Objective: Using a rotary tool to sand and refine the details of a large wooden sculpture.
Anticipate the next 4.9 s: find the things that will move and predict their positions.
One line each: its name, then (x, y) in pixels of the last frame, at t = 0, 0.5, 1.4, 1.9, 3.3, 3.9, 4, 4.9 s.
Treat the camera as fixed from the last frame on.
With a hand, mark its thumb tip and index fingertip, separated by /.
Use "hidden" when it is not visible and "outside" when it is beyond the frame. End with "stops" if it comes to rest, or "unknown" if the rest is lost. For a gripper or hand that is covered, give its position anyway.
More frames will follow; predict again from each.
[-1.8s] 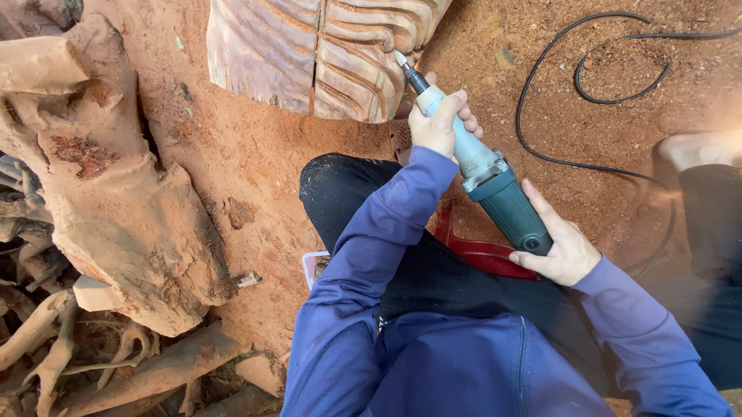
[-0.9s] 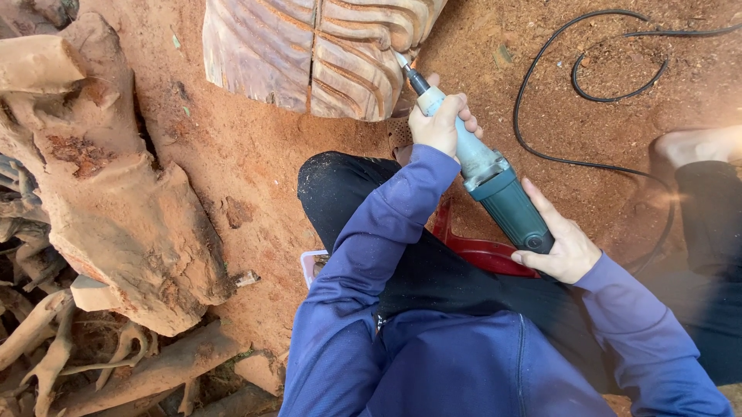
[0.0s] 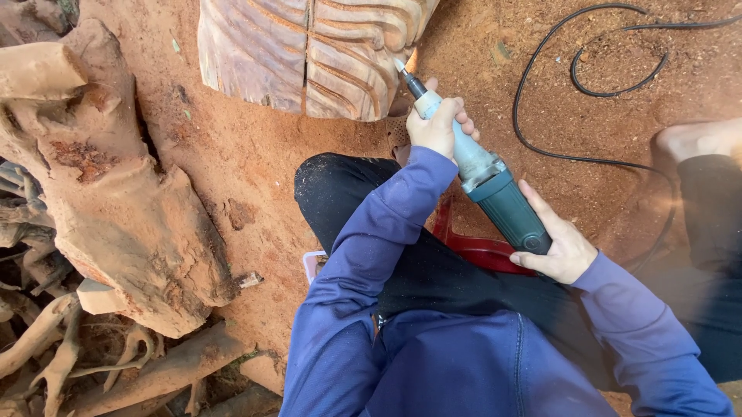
teal and light blue rotary grinder: (482, 173) (484, 175) (480, 182) (478, 185) (457, 226) (456, 220) (456, 219) (458, 213)
left hand: (462, 104)/(440, 83) (462, 107)/(441, 86) (459, 113)/(438, 94) (457, 119)/(436, 97) (446, 136)/(436, 139) (445, 128)/(427, 110) (445, 125)/(426, 106) (446, 115)/(426, 93)
right hand: (511, 258)/(520, 177) (512, 260)/(520, 178) (506, 262)/(515, 181) (499, 264)/(508, 186) (472, 323)/(487, 231) (468, 316)/(489, 226) stops

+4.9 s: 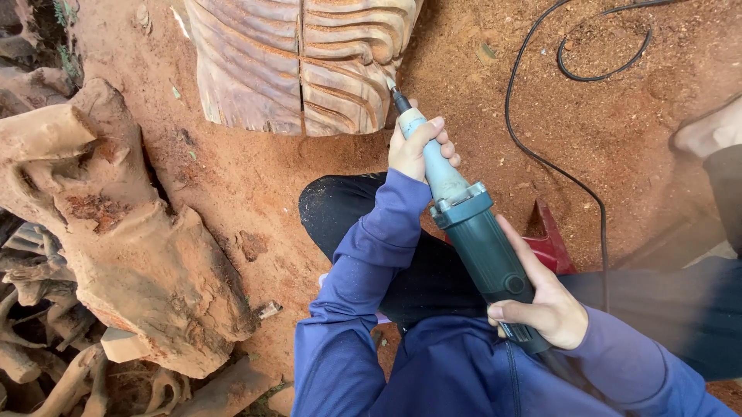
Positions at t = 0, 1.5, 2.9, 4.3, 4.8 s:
teal and light blue rotary grinder: (466, 213) (472, 211) (468, 201) (485, 194) (478, 202)
left hand: (440, 120)/(417, 103) (447, 123)/(394, 108) (435, 115)/(413, 104) (462, 111)/(460, 105) (462, 124)/(459, 114)
right hand: (491, 312)/(497, 218) (500, 308)/(500, 220) (496, 292)/(496, 207) (507, 280)/(517, 195) (506, 302)/(513, 215)

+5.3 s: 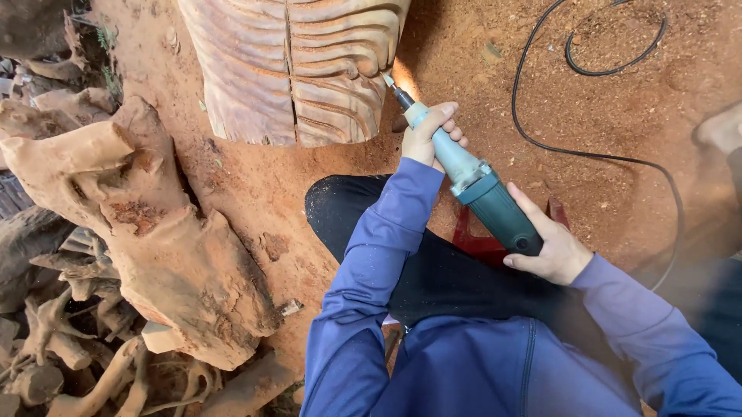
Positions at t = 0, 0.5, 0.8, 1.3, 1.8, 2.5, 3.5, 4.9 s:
teal and light blue rotary grinder: (473, 181) (475, 178) (471, 175) (469, 174) (470, 177) (472, 181) (472, 206) (453, 196)
left hand: (453, 109)/(455, 104) (458, 112)/(458, 105) (451, 110)/(452, 102) (449, 110)/(450, 102) (449, 114)/(450, 105) (451, 118)/(452, 110) (451, 124)/(437, 109) (431, 109)/(401, 90)
right hand: (487, 262)/(496, 181) (487, 254)/(497, 177) (487, 254)/(496, 175) (493, 252)/(500, 174) (484, 255)/(493, 176) (488, 258)/(495, 182) (491, 311)/(502, 220) (471, 284)/(483, 198)

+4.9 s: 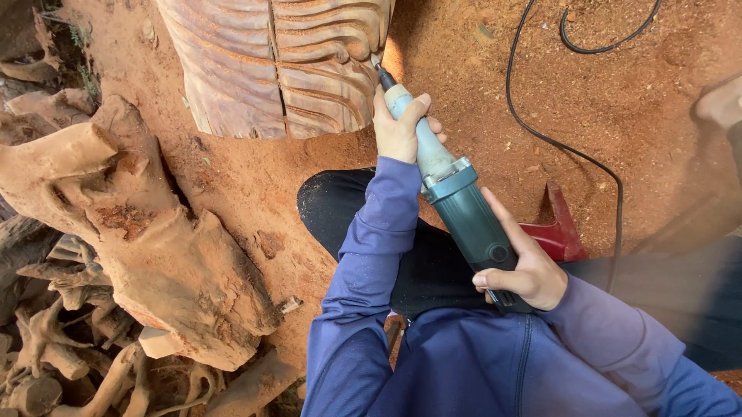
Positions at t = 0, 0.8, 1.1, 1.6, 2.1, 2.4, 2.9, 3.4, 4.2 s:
teal and light blue rotary grinder: (452, 188) (449, 191) (449, 191) (448, 193) (450, 194) (450, 194) (450, 194) (449, 197) (473, 200)
left hand: (426, 97)/(393, 78) (425, 100)/(387, 82) (423, 101)/(402, 85) (423, 102)/(404, 101) (427, 104)/(395, 82) (429, 103)/(386, 86) (430, 106)/(388, 90) (431, 106)/(390, 89) (454, 114)/(453, 111)
right hand: (475, 278)/(484, 188) (467, 287)/(476, 193) (468, 286)/(476, 195) (467, 286)/(478, 195) (469, 287)/(483, 197) (467, 290)/(478, 202) (465, 288)/(480, 199) (461, 291)/(476, 197) (494, 301)/(501, 209)

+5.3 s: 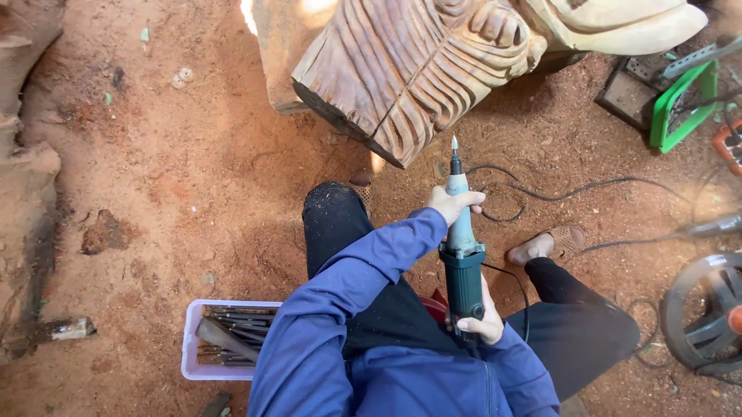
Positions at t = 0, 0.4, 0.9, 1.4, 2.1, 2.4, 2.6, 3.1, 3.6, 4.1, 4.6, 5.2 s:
teal and light blue rotary grinder: (463, 250) (459, 244) (486, 220) (487, 214) (488, 215) (493, 219) (489, 217) (490, 218) (491, 221) (490, 216) (495, 217) (497, 211)
left hand: (481, 197)/(474, 209) (469, 185)/(463, 192) (449, 149)/(430, 133) (448, 145)/(436, 136) (448, 147)/(440, 138) (449, 151)/(445, 146) (447, 148)/(444, 141) (446, 151)/(446, 144) (446, 156)/(448, 151) (445, 150)/(449, 146) (448, 154)/(454, 147) (443, 149)/(455, 143)
right hand: (459, 324)/(467, 268) (457, 319)/(486, 257) (526, 309)/(529, 224) (530, 305)/(530, 219) (532, 307)/(531, 221) (537, 311)/(537, 225) (534, 307)/(535, 222) (536, 310)/(536, 225) (538, 311)/(536, 228) (540, 306)/(540, 223) (550, 310)/(547, 226) (555, 301)/(549, 216)

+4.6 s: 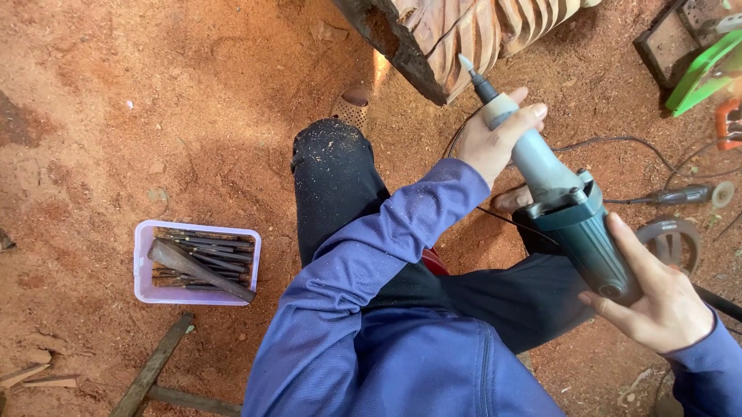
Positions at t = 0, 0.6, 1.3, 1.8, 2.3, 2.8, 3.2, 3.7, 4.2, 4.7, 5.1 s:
teal and light blue rotary grinder: (562, 197) (567, 190) (570, 186) (571, 193) (571, 186) (567, 198) (569, 190) (549, 212) (511, 233) (533, 250) (530, 237)
left hand: (540, 109)/(527, 91) (537, 100)/(529, 86) (538, 94)/(533, 80) (536, 103)/(529, 95) (540, 93)/(533, 82) (535, 109)/(529, 104) (538, 102)/(532, 93) (540, 132)/(534, 120) (581, 185)/(583, 173) (579, 195)/(572, 189) (565, 180)/(561, 176)
right hand: (590, 304)/(616, 215) (598, 296)/(621, 203) (603, 293)/(627, 200) (608, 299)/(624, 205) (603, 293)/(628, 202) (606, 303)/(623, 212) (606, 297)/(627, 207) (567, 305)/(592, 230) (493, 288)/(491, 229) (542, 274)/(550, 219) (543, 261)/(549, 216)

